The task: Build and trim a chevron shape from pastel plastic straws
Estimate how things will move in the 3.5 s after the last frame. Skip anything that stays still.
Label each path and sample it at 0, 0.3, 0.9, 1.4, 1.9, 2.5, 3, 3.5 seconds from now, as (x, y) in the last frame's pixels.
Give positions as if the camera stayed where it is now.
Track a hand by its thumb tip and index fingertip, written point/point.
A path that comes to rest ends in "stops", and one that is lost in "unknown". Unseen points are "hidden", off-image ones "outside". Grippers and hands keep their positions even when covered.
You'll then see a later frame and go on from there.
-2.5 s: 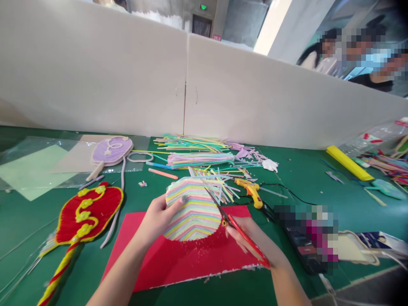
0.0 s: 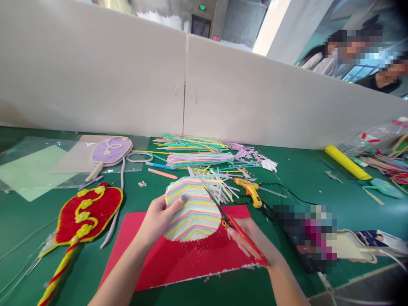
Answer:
right hand: (226, 227)/(233, 238) (226, 227)/(232, 238) (230, 217)/(225, 231) (227, 217)/(227, 233) (228, 222)/(230, 236) (226, 231)/(230, 238) (231, 223)/(225, 231) unknown

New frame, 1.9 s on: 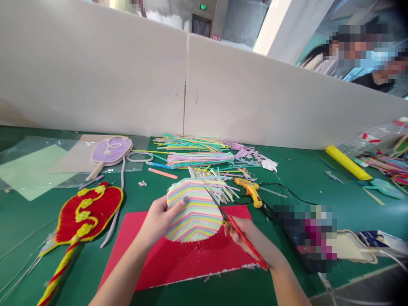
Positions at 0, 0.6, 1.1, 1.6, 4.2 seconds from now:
pastel striped chevron piece: (193, 210) (193, 210) (193, 210) (198, 214) (184, 214)
red-handled scissors: (231, 221) (230, 220) (233, 219) hidden (218, 225)
left hand: (188, 200)/(188, 199) (187, 199)/(187, 200) (186, 199)/(186, 199) (191, 201)/(192, 198) (179, 193)/(178, 193)
right hand: (228, 222)/(230, 236) (226, 232)/(231, 238) (232, 223)/(225, 231) unknown

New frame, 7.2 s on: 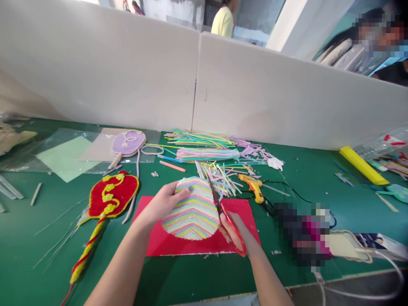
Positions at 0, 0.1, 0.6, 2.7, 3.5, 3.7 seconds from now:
left hand: (192, 189)/(194, 188) (187, 183)/(193, 187) (193, 193)/(195, 190) (191, 193)/(192, 195) (194, 196)/(196, 197) (194, 196)/(196, 197)

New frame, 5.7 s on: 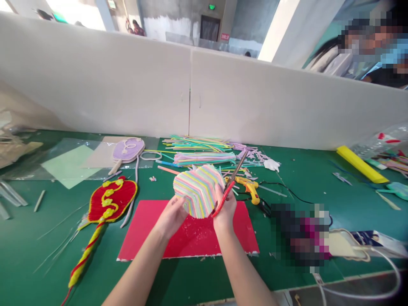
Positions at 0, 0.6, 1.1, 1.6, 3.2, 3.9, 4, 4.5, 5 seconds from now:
pastel striped chevron piece: (199, 190) (196, 182) (176, 168) (177, 169) (182, 174) (181, 174) (182, 174) (183, 175) (188, 179)
red-handled scissors: (230, 184) (230, 185) (215, 198) (205, 208) (209, 207) (210, 205) (212, 206) (212, 206) (215, 204)
left hand: (186, 196)/(191, 190) (195, 185)/(193, 181) (173, 169)/(175, 165) (175, 171)/(177, 167) (180, 175)/(181, 172) (180, 175)/(181, 173) (180, 175)/(181, 173) (180, 177)/(181, 172) (184, 180)/(186, 177)
right hand: (217, 185)/(217, 188) (220, 184)/(219, 190) (210, 197)/(207, 202) (203, 209)/(194, 211) (204, 208)/(202, 220) (207, 209)/(203, 220) (211, 208)/(202, 218) (212, 209)/(203, 216) (214, 208)/(205, 216)

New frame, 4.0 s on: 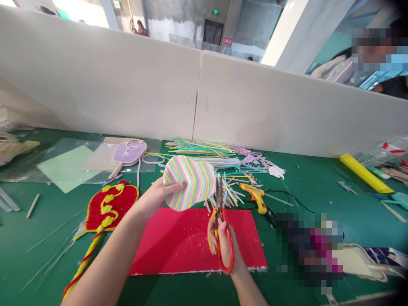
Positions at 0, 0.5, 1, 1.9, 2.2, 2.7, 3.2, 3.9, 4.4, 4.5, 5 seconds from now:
pastel striped chevron piece: (189, 182) (190, 183) (195, 188) (195, 187) (195, 187) (194, 187) (195, 187) (204, 209) (223, 182) (219, 185) (201, 223)
red-handled scissors: (222, 219) (222, 219) (225, 216) (224, 214) (224, 215) (225, 214) (230, 215) (238, 219) (245, 223) stops
left hand: (188, 184)/(188, 180) (188, 185)/(187, 180) (192, 189)/(193, 185) (192, 189)/(192, 186) (193, 189)/(193, 185) (192, 189)/(193, 184) (189, 190)/(192, 185) (202, 216)/(203, 206) (170, 196)/(176, 187) (175, 199)/(181, 190) (196, 216)/(197, 209)
right hand: (221, 220)/(209, 230) (221, 221)/(210, 228) (223, 219)/(213, 227) (219, 218)/(215, 230) (217, 217)/(215, 230) (220, 217)/(217, 229) (226, 218)/(227, 214) (225, 215)/(221, 197) (231, 190)/(231, 190) (227, 193)/(225, 190) (216, 223)/(209, 209)

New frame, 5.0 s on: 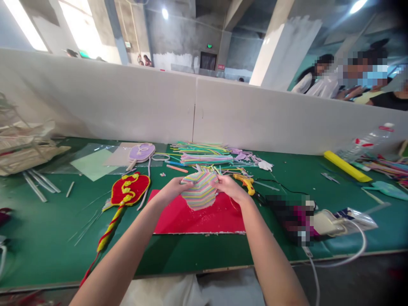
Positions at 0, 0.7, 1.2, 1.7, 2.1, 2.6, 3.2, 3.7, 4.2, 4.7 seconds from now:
pastel striped chevron piece: (200, 190) (209, 170) (214, 173) (206, 180) (205, 182) (203, 187) (208, 178) (218, 176) (208, 190) (203, 180)
left hand: (196, 183)/(197, 182) (172, 169)/(175, 161) (172, 166)/(166, 156) (176, 168)/(176, 160) (193, 174)/(194, 172) (194, 177)/(194, 177) (207, 195)/(209, 182) (162, 171)/(171, 165) (179, 174)/(202, 180) (190, 181)/(195, 171)
right hand: (209, 185)/(205, 181) (214, 168)/(214, 168) (220, 173)/(218, 173) (215, 175)/(214, 176) (217, 170)/(217, 168) (230, 169)/(209, 170) (215, 164)/(214, 170) (219, 168)/(222, 173) (209, 178)/(207, 178) (227, 155)/(214, 161)

